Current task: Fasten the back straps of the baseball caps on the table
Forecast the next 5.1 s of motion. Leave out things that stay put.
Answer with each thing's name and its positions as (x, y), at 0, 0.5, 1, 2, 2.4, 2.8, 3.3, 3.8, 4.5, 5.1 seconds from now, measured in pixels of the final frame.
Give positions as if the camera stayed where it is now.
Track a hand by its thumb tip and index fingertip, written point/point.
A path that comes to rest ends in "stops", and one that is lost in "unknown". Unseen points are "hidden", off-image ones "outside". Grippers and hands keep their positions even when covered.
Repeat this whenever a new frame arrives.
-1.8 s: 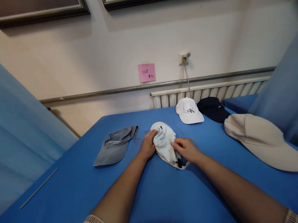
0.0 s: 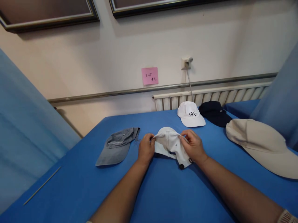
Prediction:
left hand: (155, 139)/(156, 140) (157, 139)/(158, 140) (158, 140)/(159, 140) (156, 137)/(158, 137) (153, 136)/(155, 138) (158, 141)/(160, 139) (166, 155)/(166, 150) (162, 154)/(167, 147) (164, 156)/(164, 151) (162, 145)/(162, 146)
right hand: (180, 137)/(180, 138) (175, 154)/(171, 148) (180, 151)/(173, 148) (188, 133)/(188, 134) (188, 133)/(186, 132) (177, 143)/(174, 137) (182, 144)/(180, 141) (175, 151)/(171, 151) (176, 149)/(174, 148) (176, 149)/(180, 149)

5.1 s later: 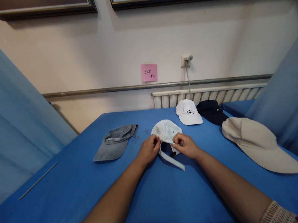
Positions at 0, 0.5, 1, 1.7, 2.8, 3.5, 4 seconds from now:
right hand: (174, 145)/(178, 146) (171, 149)/(174, 147) (174, 147)/(177, 148) (171, 150)/(172, 150) (172, 163)/(169, 159) (177, 163)/(170, 160) (174, 146)/(173, 144)

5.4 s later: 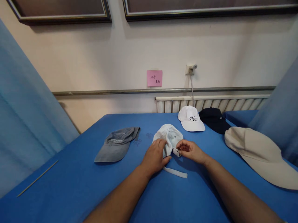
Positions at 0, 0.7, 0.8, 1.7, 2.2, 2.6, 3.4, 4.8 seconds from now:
left hand: (169, 157)/(169, 144) (165, 155)/(169, 144) (171, 160)/(174, 152) (173, 169)/(180, 169) (169, 152)/(170, 154) (169, 154)/(169, 160) (171, 155)/(167, 163) (170, 156)/(171, 158)
right hand: (177, 153)/(178, 149) (176, 155)/(174, 153) (176, 155)/(174, 152) (174, 156)/(175, 152) (175, 157)/(174, 153) (174, 157)/(174, 153) (174, 159)/(173, 153) (174, 159)/(173, 156)

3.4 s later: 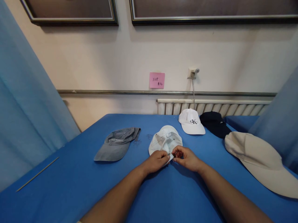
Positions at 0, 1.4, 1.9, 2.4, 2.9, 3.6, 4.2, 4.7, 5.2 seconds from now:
left hand: (170, 157)/(166, 164) (170, 158)/(170, 160) (170, 156)/(171, 159) (171, 158)/(171, 158) (167, 159)/(167, 158) (169, 157)/(171, 156) (168, 158)/(170, 158) (164, 154)/(165, 155) (162, 151)/(164, 149)
right hand: (174, 161)/(172, 155) (173, 161)/(172, 158) (173, 162)/(172, 158) (173, 162)/(172, 159) (173, 159)/(173, 156) (173, 160)/(172, 158) (173, 160)/(172, 157) (176, 149)/(175, 148) (177, 148)/(176, 147)

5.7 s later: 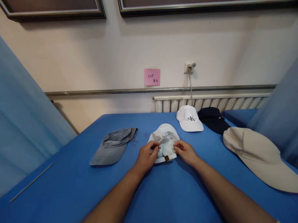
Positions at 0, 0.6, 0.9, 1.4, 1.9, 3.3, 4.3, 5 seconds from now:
left hand: (158, 147)/(160, 145) (160, 150)/(158, 143) (154, 146)/(154, 148) (156, 144)/(152, 145) (166, 164)/(167, 156) (170, 168)/(166, 164) (162, 159)/(163, 156) (165, 160)/(165, 158)
right hand: (173, 147)/(173, 147) (172, 149)/(172, 149) (170, 154)/(169, 151) (170, 153)/(170, 152) (170, 160)/(172, 160) (171, 152)/(173, 156) (170, 154)/(173, 155) (170, 156)/(172, 156)

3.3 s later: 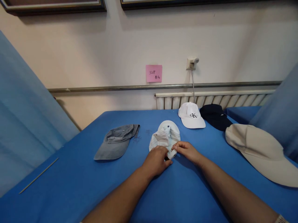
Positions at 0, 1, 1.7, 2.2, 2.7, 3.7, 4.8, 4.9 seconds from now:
left hand: (172, 164)/(168, 159) (165, 155)/(165, 152) (167, 155)/(167, 154) (168, 155)/(167, 155) (168, 156)/(165, 157) (169, 156)/(167, 157) (171, 161)/(169, 158) (171, 162)/(170, 158)
right hand: (173, 148)/(175, 152) (172, 150)/(175, 151) (172, 152)/(174, 152) (173, 150)/(175, 151) (173, 148)/(175, 150) (173, 151)/(174, 149) (174, 154)/(174, 152) (175, 154)/(174, 152)

